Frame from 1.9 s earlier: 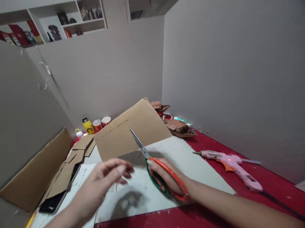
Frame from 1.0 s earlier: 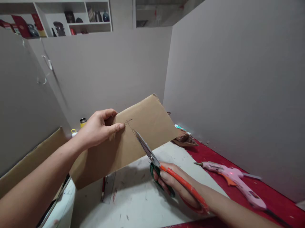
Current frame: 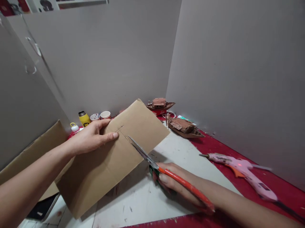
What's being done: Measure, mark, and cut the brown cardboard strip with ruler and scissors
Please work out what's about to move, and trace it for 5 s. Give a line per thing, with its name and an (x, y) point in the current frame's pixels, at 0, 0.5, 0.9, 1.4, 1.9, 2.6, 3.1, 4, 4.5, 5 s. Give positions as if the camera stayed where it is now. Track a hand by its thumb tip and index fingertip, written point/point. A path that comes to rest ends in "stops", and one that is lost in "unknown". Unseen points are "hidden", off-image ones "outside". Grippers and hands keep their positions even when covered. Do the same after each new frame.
scissors with orange and green handles: (161, 171) (159, 174) (158, 176) (157, 178) (163, 181) (155, 183) (156, 184) (156, 187) (156, 181) (167, 175)
brown cardboard strip: (111, 158) (107, 165) (106, 165) (104, 173) (101, 182) (102, 188) (104, 186) (102, 188) (107, 179) (127, 139)
left hand: (122, 136)/(122, 131) (117, 141)/(116, 138) (117, 144)/(119, 137) (116, 146)/(118, 139) (117, 154)/(121, 143) (117, 154)/(120, 149) (118, 154)/(123, 148) (119, 160)/(124, 150) (118, 151)/(122, 135) (141, 178)/(139, 176)
right hand: (160, 176)/(163, 187) (155, 178)/(162, 191) (153, 180)/(165, 190) (154, 179)/(161, 196) (163, 179)/(159, 201) (154, 186)/(159, 203) (153, 188)/(163, 203) (153, 188)/(161, 207) (150, 183)/(162, 199) (161, 161)/(155, 180)

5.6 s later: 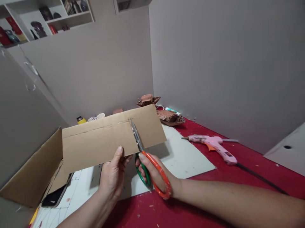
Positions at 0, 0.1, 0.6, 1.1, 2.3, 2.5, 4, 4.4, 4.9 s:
brown cardboard strip: (110, 139) (108, 140) (107, 143) (95, 133) (85, 126) (87, 126) (91, 128) (89, 124) (92, 127)
left hand: (124, 146)/(124, 146) (123, 147)/(123, 147) (121, 148)/(120, 148) (108, 141)/(106, 145) (92, 135)/(92, 131) (91, 135)/(92, 132) (94, 136)/(94, 133) (95, 137)/(91, 134) (97, 138)/(94, 136)
right hand: (139, 153)/(138, 166) (138, 152)/(138, 167) (136, 152)/(141, 169) (140, 146)/(138, 168) (139, 149)/(140, 176) (139, 149)/(140, 176) (140, 150)/(140, 171) (140, 153)/(142, 169) (140, 155)/(144, 170)

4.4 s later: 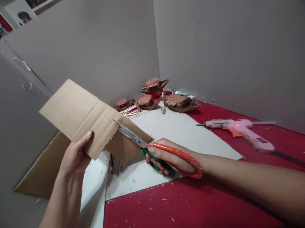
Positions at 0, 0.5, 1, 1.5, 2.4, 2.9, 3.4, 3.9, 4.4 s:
brown cardboard strip: (86, 120) (89, 122) (89, 123) (86, 122) (92, 122) (92, 122) (97, 124) (98, 128) (102, 129)
left hand: (94, 133)/(90, 129) (97, 134)/(94, 131) (96, 134)/(95, 132) (96, 133)/(94, 131) (102, 134)/(99, 127) (100, 135)/(98, 126) (107, 136)/(106, 129) (98, 132)/(99, 130) (105, 133)/(103, 127)
right hand: (146, 148)/(150, 164) (146, 150)/(153, 164) (145, 155)/(158, 169) (144, 160)/(159, 170) (144, 153)/(154, 167) (142, 157)/(159, 169) (142, 149)/(153, 166) (142, 152)/(156, 168) (145, 152)/(154, 166)

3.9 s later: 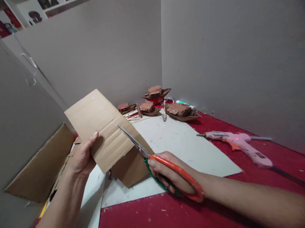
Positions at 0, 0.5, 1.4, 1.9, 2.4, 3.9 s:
scissors with orange and green handles: (154, 160) (155, 159) (156, 159) (156, 161) (160, 160) (166, 163)
brown cardboard strip: (102, 130) (106, 132) (110, 136) (108, 140) (111, 142) (115, 150)
left hand: (102, 134)/(102, 132) (109, 136)/(106, 129) (112, 139)/(113, 133) (105, 137)/(111, 133) (109, 139)/(110, 129) (110, 145)/(111, 131)
right hand: (147, 159)/(158, 176) (149, 159)/(156, 174) (150, 159)/(158, 177) (151, 161)/(156, 179) (151, 160)/(158, 178) (153, 180)/(159, 181)

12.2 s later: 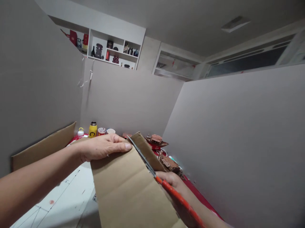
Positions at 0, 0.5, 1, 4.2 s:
scissors with orange and green handles: hidden (160, 146) (167, 182) hidden
brown cardboard strip: (130, 187) (107, 174) (110, 175) (112, 183)
left hand: (136, 147)/(126, 161) (102, 150)/(98, 154) unknown

